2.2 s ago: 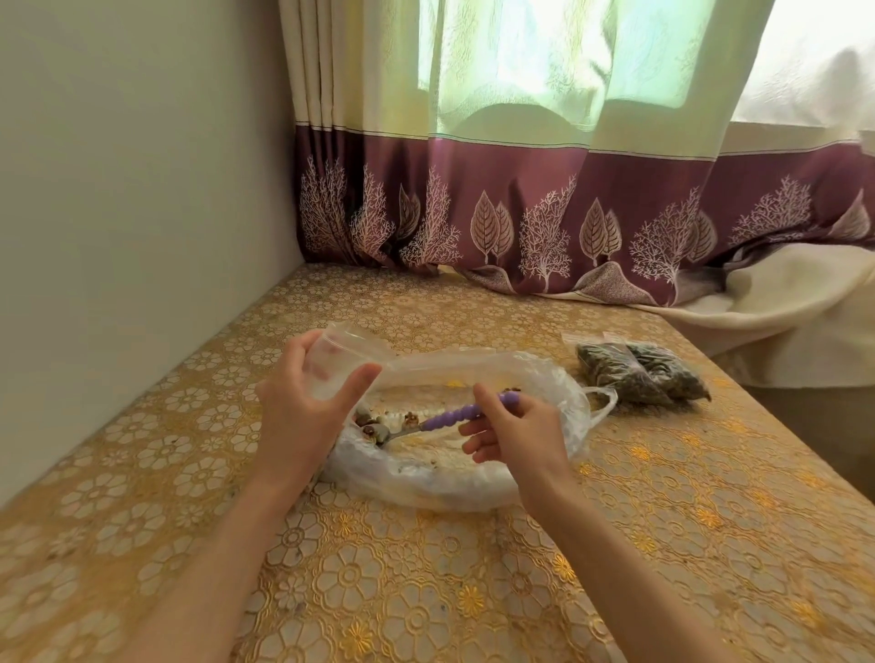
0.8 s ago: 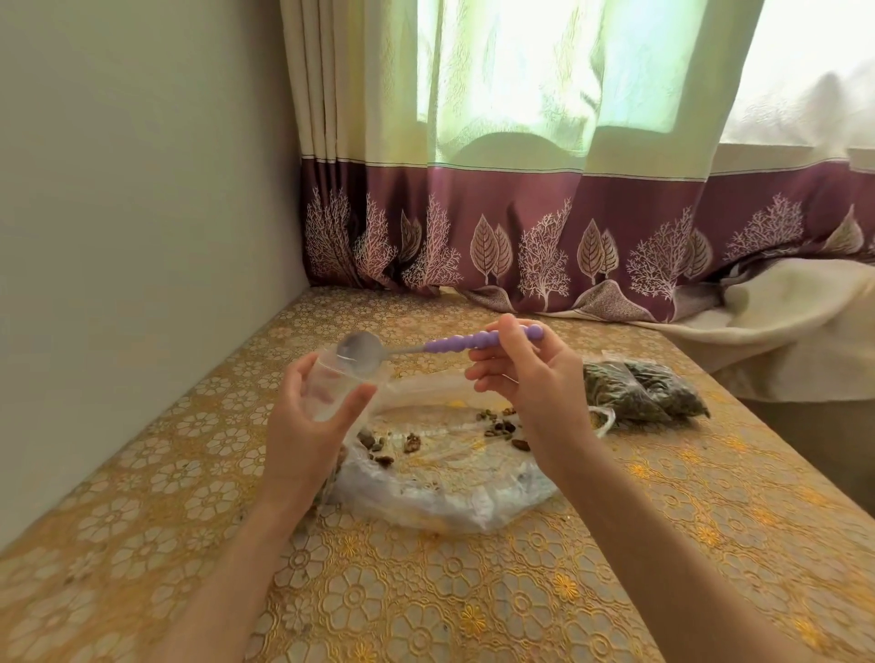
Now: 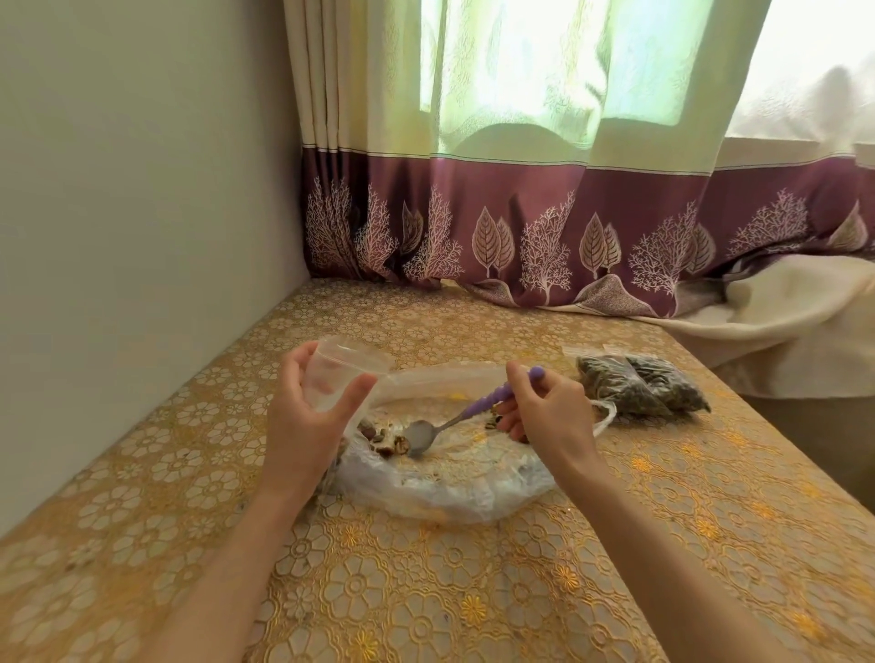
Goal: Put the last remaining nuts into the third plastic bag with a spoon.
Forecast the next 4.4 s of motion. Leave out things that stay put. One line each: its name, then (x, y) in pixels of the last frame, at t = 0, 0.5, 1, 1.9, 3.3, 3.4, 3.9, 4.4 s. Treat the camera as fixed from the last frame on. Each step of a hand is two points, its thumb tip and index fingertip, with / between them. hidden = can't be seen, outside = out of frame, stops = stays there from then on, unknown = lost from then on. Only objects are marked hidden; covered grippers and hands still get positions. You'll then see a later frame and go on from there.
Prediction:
metal spoon with purple handle: (473, 409) (425, 423) (446, 425) (420, 333) (415, 422) (411, 422) (420, 424) (469, 338)
small clear zip bag: (338, 401) (327, 407) (333, 409) (335, 406) (316, 405) (315, 406) (312, 406) (326, 405)
left hand: (374, 378)/(325, 336) (359, 372)/(315, 337) (368, 374)/(319, 339) (376, 378)/(339, 346) (346, 359)/(308, 336) (345, 359)/(307, 333) (339, 357)/(300, 331) (363, 371)/(321, 341)
right hand: (510, 362)/(497, 395) (455, 383)/(440, 416) (495, 393)/(470, 426) (462, 294)/(458, 322) (443, 400)/(432, 422) (438, 400)/(426, 421) (464, 400)/(446, 423) (520, 309)/(500, 333)

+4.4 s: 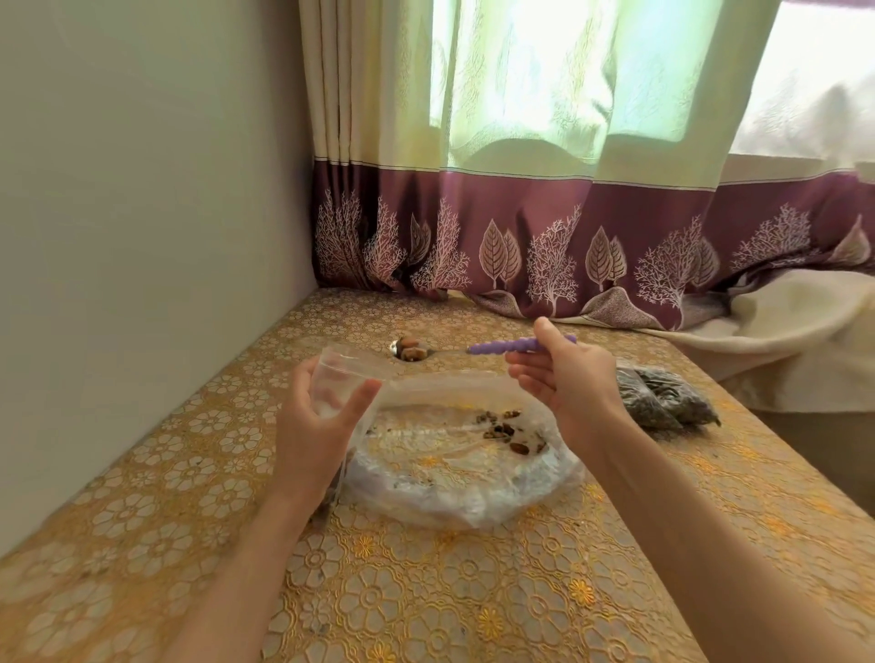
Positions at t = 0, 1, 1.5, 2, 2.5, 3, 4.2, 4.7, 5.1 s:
metal spoon with purple handle: (484, 349) (533, 390) (571, 408) (546, 380) (542, 389) (547, 427) (543, 428) (480, 331) (440, 323)
small clear zip bag: (342, 414) (348, 418) (357, 424) (360, 425) (360, 424) (365, 423) (370, 425) (370, 426) (358, 426)
left hand: (381, 381)/(336, 351) (389, 389)/(343, 351) (403, 397)/(352, 355) (398, 395)/(364, 370) (395, 394)/(361, 366) (401, 396)/(370, 366) (407, 399)/(373, 367) (411, 402)/(367, 362) (404, 394)/(362, 361)
right hand: (535, 320)/(515, 345) (586, 365)/(561, 389) (618, 365)/(598, 396) (563, 321)/(557, 349) (522, 330)/(535, 358) (538, 359)/(548, 398) (580, 374)/(569, 410) (529, 274)/(510, 312) (476, 267)/(464, 302)

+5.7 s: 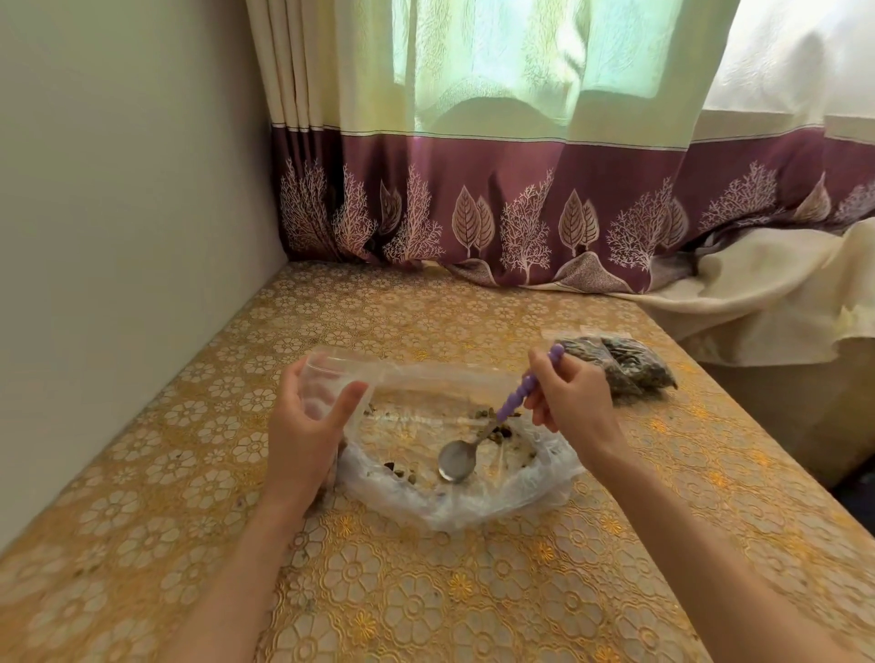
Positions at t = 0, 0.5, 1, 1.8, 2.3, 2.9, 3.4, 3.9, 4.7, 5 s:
metal spoon with purple handle: (505, 411) (511, 421) (473, 435) (447, 428) (464, 330) (401, 328) (471, 389) (424, 418) (413, 422) (446, 400)
small clear zip bag: (331, 416) (320, 417) (320, 414) (321, 415) (332, 415) (323, 415) (310, 411) stops
left hand: (362, 386)/(310, 340) (348, 368)/(306, 347) (347, 368)/(304, 346) (350, 372)/(306, 345) (364, 380)/(334, 356) (356, 380)/(305, 344) (332, 367)/(300, 345) (335, 365)/(301, 344) stops
right hand: (533, 349)/(523, 386) (542, 359)/(530, 395) (501, 378)/(494, 414) (486, 389)/(468, 419) (522, 288)/(495, 321) (451, 296)/(430, 321) (505, 338)/(490, 372) (455, 370)/(444, 407) (441, 401)/(415, 420) (482, 378)/(462, 402)

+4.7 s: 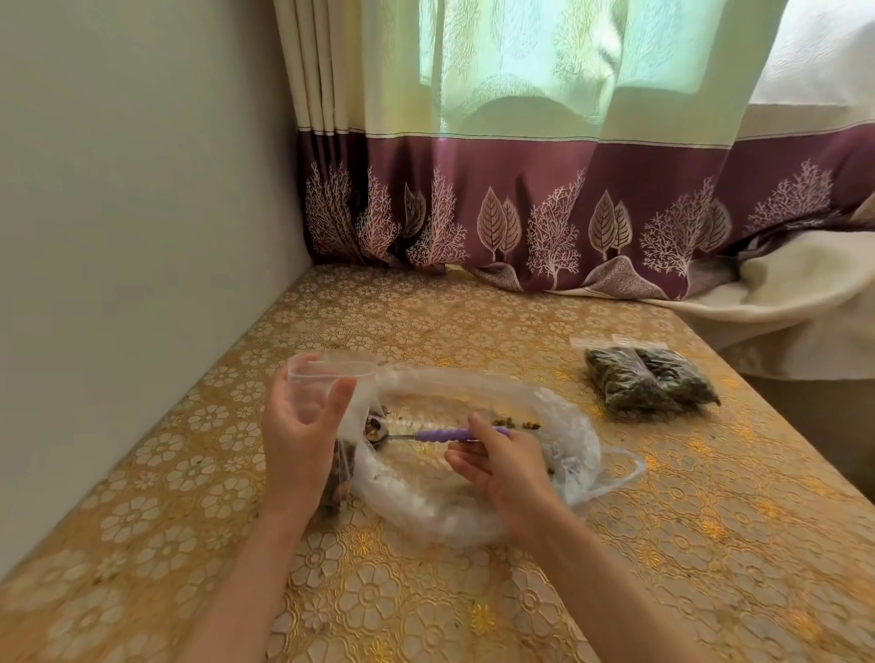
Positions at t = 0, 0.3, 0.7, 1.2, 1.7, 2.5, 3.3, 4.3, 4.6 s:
metal spoon with purple handle: (435, 436) (470, 415) (450, 340) (435, 347) (473, 426) (417, 405) (459, 390) (445, 336) (520, 394)
right hand: (464, 415)/(436, 434) (508, 393)/(487, 419) (500, 308)/(474, 341) (481, 323)/(465, 341) (503, 374)/(492, 410) (440, 385)/(421, 405) (497, 372)/(478, 390) (497, 309)/(479, 326) (569, 361)/(547, 379)

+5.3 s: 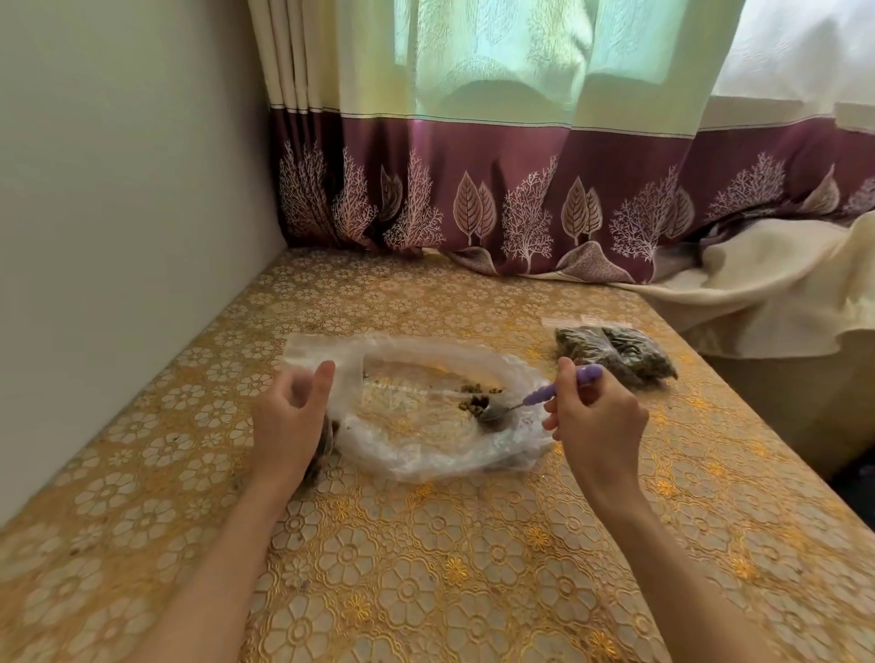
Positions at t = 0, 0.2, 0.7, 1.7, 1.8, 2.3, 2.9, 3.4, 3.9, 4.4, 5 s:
metal spoon with purple handle: (535, 398) (529, 391) (540, 395) (440, 373) (441, 360) (413, 327) (515, 379) (536, 416) (565, 457) (576, 467) (582, 497)
small clear zip bag: (320, 405) (318, 404) (323, 404) (319, 403) (321, 399) (320, 401) (331, 404) (337, 423) (400, 434) (413, 444) (421, 449)
left hand: (331, 365)/(326, 388) (327, 363)/(328, 394) (332, 365)/(329, 397) (332, 364)/(331, 373) (333, 362)/(329, 368) (339, 370)/(330, 359) (346, 372)/(347, 375) (367, 378)/(374, 403) (410, 376)/(424, 405) (426, 406)/(419, 417) (435, 433)/(415, 455)
right hand: (563, 357)/(549, 385) (562, 356)/(542, 380) (583, 369)/(557, 392) (476, 359)/(462, 374) (480, 346)/(463, 361) (452, 304)/(436, 319) (553, 346)/(534, 371) (567, 374)/(555, 409) (597, 409)/(572, 452) (592, 429)/(574, 457) (569, 481)/(575, 497)

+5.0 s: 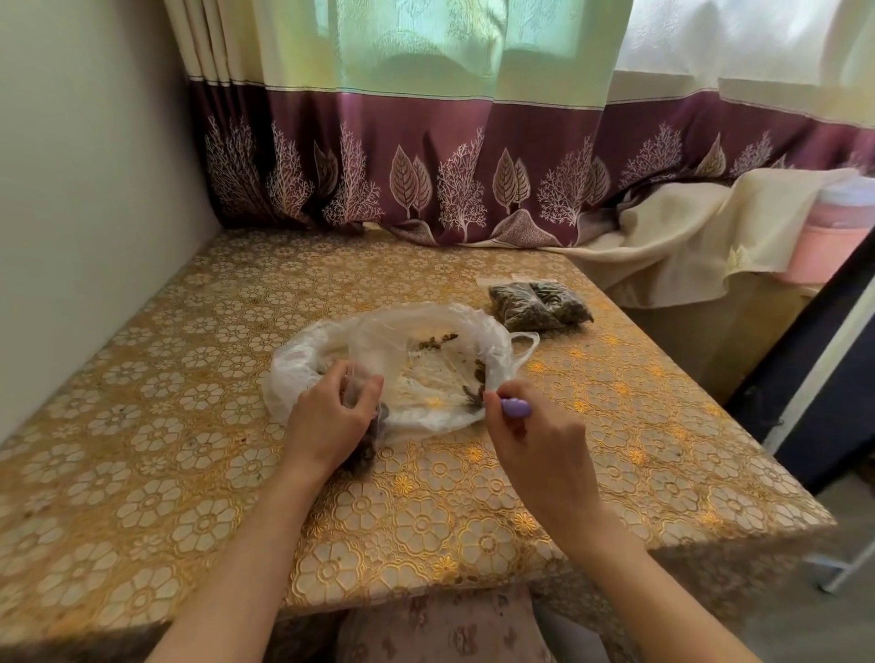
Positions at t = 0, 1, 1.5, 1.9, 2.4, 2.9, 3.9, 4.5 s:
metal spoon with purple handle: (500, 405) (501, 378) (499, 372) (497, 362) (438, 325) (488, 330) (493, 350) (486, 361)
left hand: (378, 376)/(361, 396) (384, 379)/(365, 398) (380, 373)/(354, 394) (399, 386)/(354, 351) (405, 381)/(354, 341) (397, 385)/(344, 349) (385, 385)/(371, 359) (388, 387)/(372, 356)
right hand: (488, 392)/(496, 407) (492, 378)/(496, 380) (506, 378)/(505, 364) (508, 369)/(506, 356) (458, 339)/(446, 318) (506, 329)/(496, 322) (500, 353)/(499, 336) (504, 369)/(497, 356)

